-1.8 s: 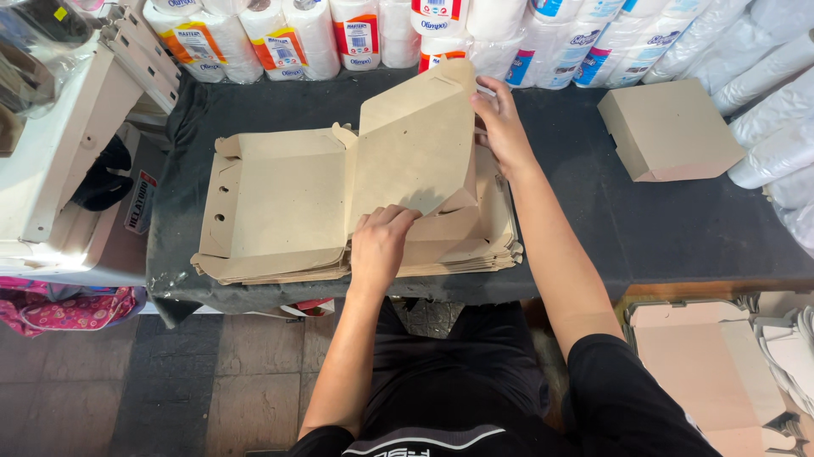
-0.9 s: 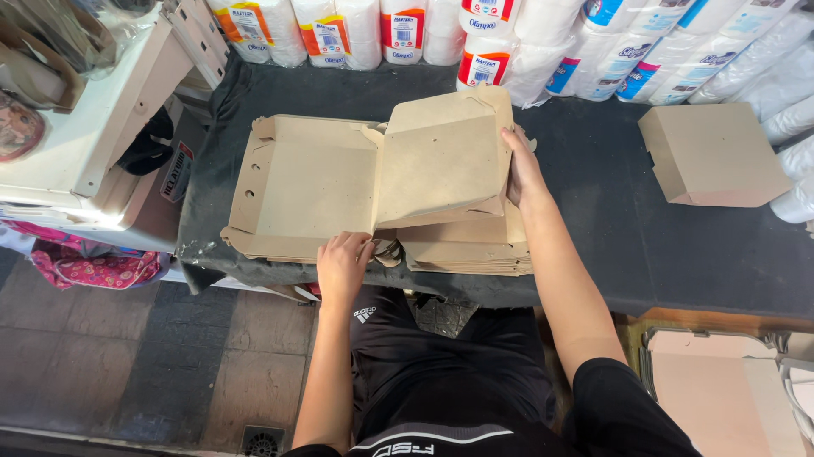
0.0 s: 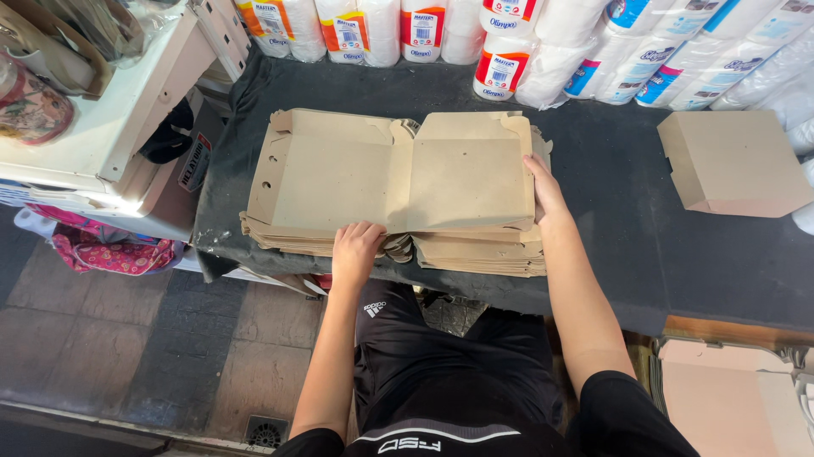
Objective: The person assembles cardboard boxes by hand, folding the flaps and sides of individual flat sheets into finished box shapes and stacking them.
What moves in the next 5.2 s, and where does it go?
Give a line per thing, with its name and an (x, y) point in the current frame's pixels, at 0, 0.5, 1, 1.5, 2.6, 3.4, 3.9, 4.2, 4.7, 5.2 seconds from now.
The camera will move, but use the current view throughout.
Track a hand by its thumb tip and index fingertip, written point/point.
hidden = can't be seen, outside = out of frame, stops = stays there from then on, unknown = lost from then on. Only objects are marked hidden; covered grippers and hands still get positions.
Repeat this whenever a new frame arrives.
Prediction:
brown cardboard pizza box: (398, 175) (398, 179) (394, 174) (401, 204) (421, 208) (435, 215) (440, 211) (445, 199) (469, 196) (479, 197)
left hand: (384, 236)/(382, 234) (377, 246)/(376, 238) (366, 224)/(365, 223) (370, 254)/(368, 251) (376, 256)/(375, 254) (403, 261)/(399, 258) (402, 258)/(398, 255) (411, 249)/(406, 249) (447, 240)/(449, 235) (453, 233)/(463, 222)
right hand: (523, 155)/(527, 150) (529, 167)/(521, 173) (530, 157)/(505, 159) (542, 170)/(528, 167) (583, 150)/(579, 142) (561, 169)/(559, 164) (615, 153)/(576, 151) (570, 216)/(549, 210) (498, 248)/(502, 229) (500, 214)/(474, 217)

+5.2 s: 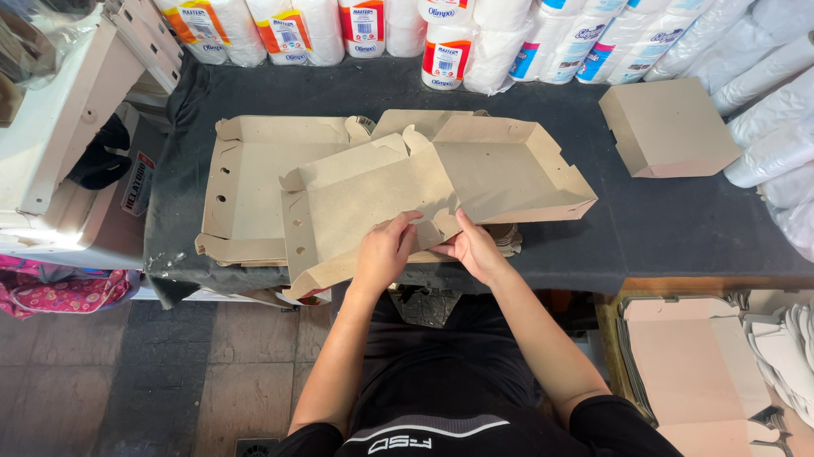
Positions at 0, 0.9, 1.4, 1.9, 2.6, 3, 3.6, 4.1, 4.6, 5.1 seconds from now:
brown cardboard pizza box: (434, 190) (435, 187) (440, 185) (439, 179) (453, 172) (474, 169) (493, 163) (490, 166) (484, 170) (480, 170)
left hand: (412, 229)/(421, 217) (414, 227)/(399, 233) (432, 230)/(417, 228) (394, 214)/(394, 207) (416, 208)/(416, 183) (449, 219)/(461, 204) (465, 228)/(483, 217) (467, 238)/(479, 224) (474, 267)/(468, 258) (474, 281)/(465, 275)
right hand: (457, 206)/(432, 211) (444, 222)/(455, 211) (438, 235)/(452, 217) (456, 223)/(455, 216) (476, 235)/(454, 265) (497, 221)/(491, 217) (495, 215)/(485, 196) (498, 215)/(492, 207) (513, 117)/(510, 97) (496, 72)/(487, 65)

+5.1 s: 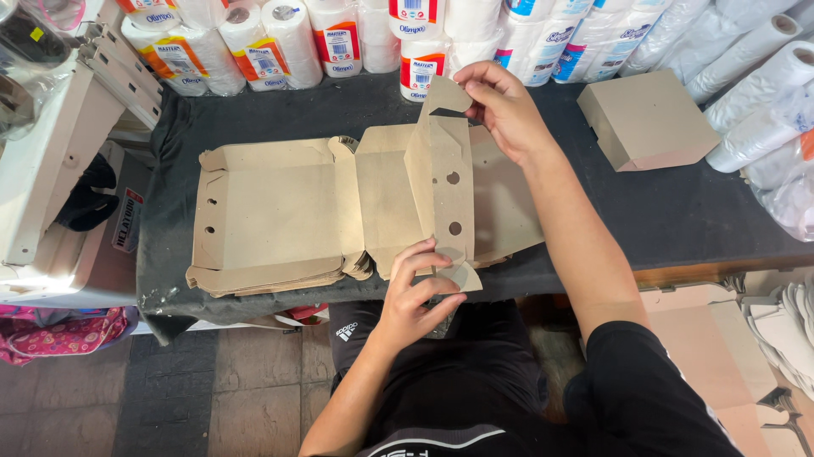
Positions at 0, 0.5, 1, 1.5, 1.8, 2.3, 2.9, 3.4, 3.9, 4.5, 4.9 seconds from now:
brown cardboard pizza box: (460, 184) (460, 188) (463, 188) (442, 198) (435, 202) (428, 213) (427, 213) (433, 218) (436, 218) stops
left hand: (464, 295)/(454, 290) (462, 287)/(455, 286) (467, 284)/(460, 283) (418, 268)/(385, 263) (384, 261)/(350, 270) (345, 289)/(323, 281) (332, 308)/(318, 291) (333, 308)/(319, 293) (333, 290)/(323, 282) (352, 273)/(341, 264) (357, 269)/(347, 260)
right hand: (468, 87)/(458, 81) (452, 139)/(440, 104) (452, 133)/(450, 110) (499, 137)/(493, 121) (517, 161)/(514, 148) (421, 171)/(421, 149) (414, 154)/(413, 144) (418, 161)/(413, 154) (422, 164)/(412, 171) (419, 170)/(412, 165) (419, 170)/(413, 164)

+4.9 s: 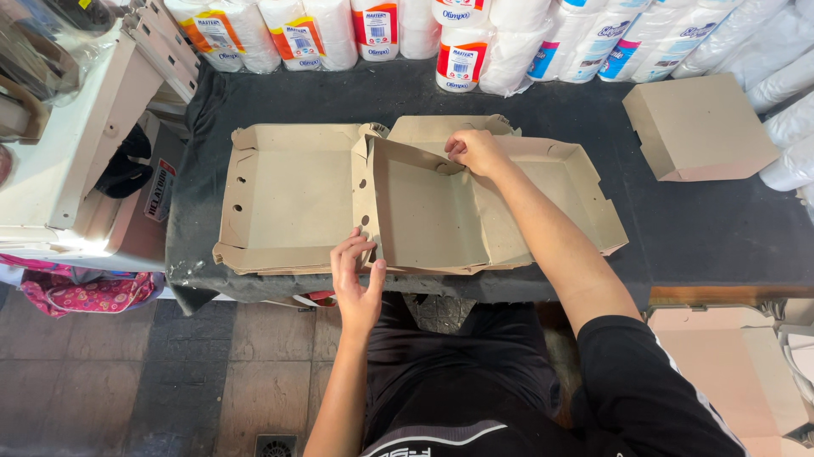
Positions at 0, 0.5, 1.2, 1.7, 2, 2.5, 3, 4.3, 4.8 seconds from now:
brown cardboard pizza box: (469, 207) (477, 207) (506, 202) (551, 197) (588, 193) (586, 187) (579, 181) (507, 195) (580, 187)
left hand: (384, 258)/(374, 248) (389, 256)/(375, 237) (431, 250)/(416, 218) (479, 245)/(459, 211) (521, 250)/(525, 223) (546, 248)/(569, 228) (534, 256)/(548, 221) (444, 247)/(417, 219) (523, 274)/(486, 224)
right hand: (452, 160)/(446, 154) (484, 164)/(479, 150) (628, 229)/(622, 227) (660, 237)/(665, 216) (615, 245)/(626, 213) (588, 247)/(591, 221) (541, 249)/(563, 213) (486, 276)/(485, 261) (539, 260)/(546, 258)

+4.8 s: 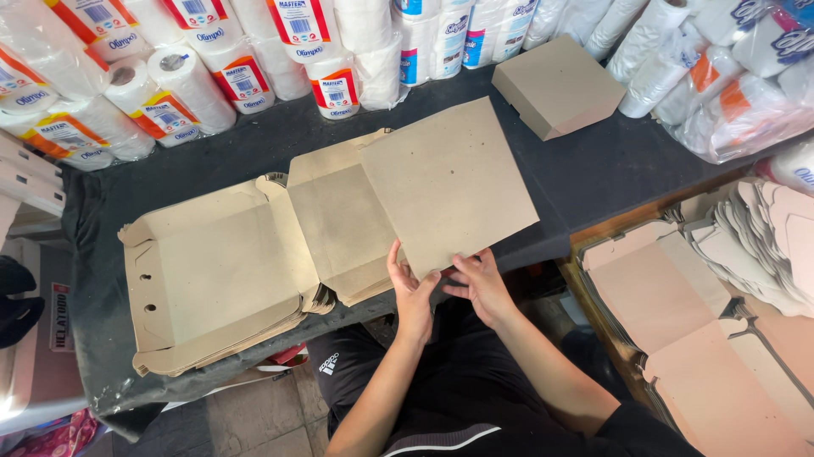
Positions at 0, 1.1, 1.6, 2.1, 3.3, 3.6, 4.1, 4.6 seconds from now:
brown cardboard pizza box: (449, 187) (569, 79) (569, 76) (567, 70) (559, 73) stops
left hand: (444, 276)/(397, 239) (449, 295)/(450, 285) (450, 292)/(454, 285) (447, 288)/(450, 285) (395, 276)/(387, 256) (386, 256)/(385, 255) (386, 258)/(381, 255) (374, 252)/(374, 252)
right hand: (455, 256)/(464, 250) (584, 115)/(590, 127) (560, 127)/(561, 132) (542, 129)/(548, 123) (449, 234)/(443, 221) (449, 233)/(447, 209) (444, 223)/(444, 206) (437, 214)/(433, 202)

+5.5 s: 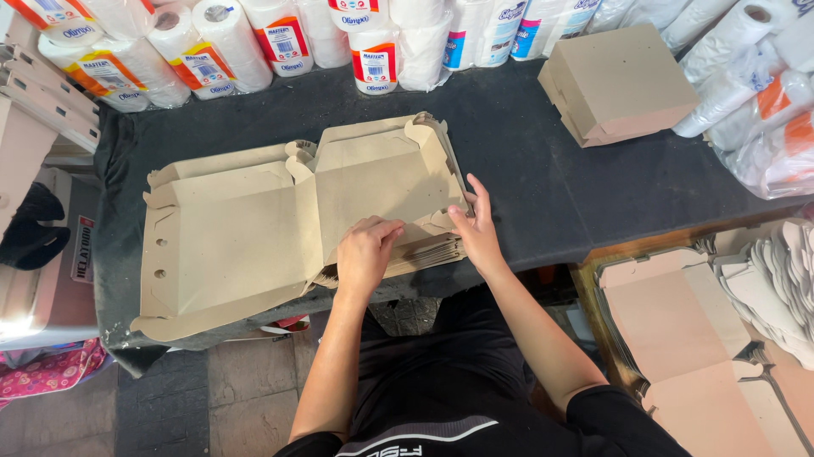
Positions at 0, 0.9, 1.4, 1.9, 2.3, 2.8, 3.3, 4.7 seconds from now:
brown cardboard box sheet: (308, 227) (310, 243) (309, 251) (307, 252) (305, 251) (307, 253) (308, 254) (328, 246)
left hand: (399, 231)/(402, 229) (404, 275)/(406, 273) (394, 312)/(397, 311) (394, 313)/(397, 312) (395, 312)/(397, 311) (397, 311)/(398, 311) (401, 312)/(401, 314) (417, 294)/(419, 260)
right hand: (452, 208)/(471, 176) (448, 193)/(450, 177) (438, 184)/(442, 164) (446, 175)/(441, 159) (443, 158)/(437, 156) (432, 175)/(437, 181) (429, 181)/(430, 182) (387, 270)/(391, 265)

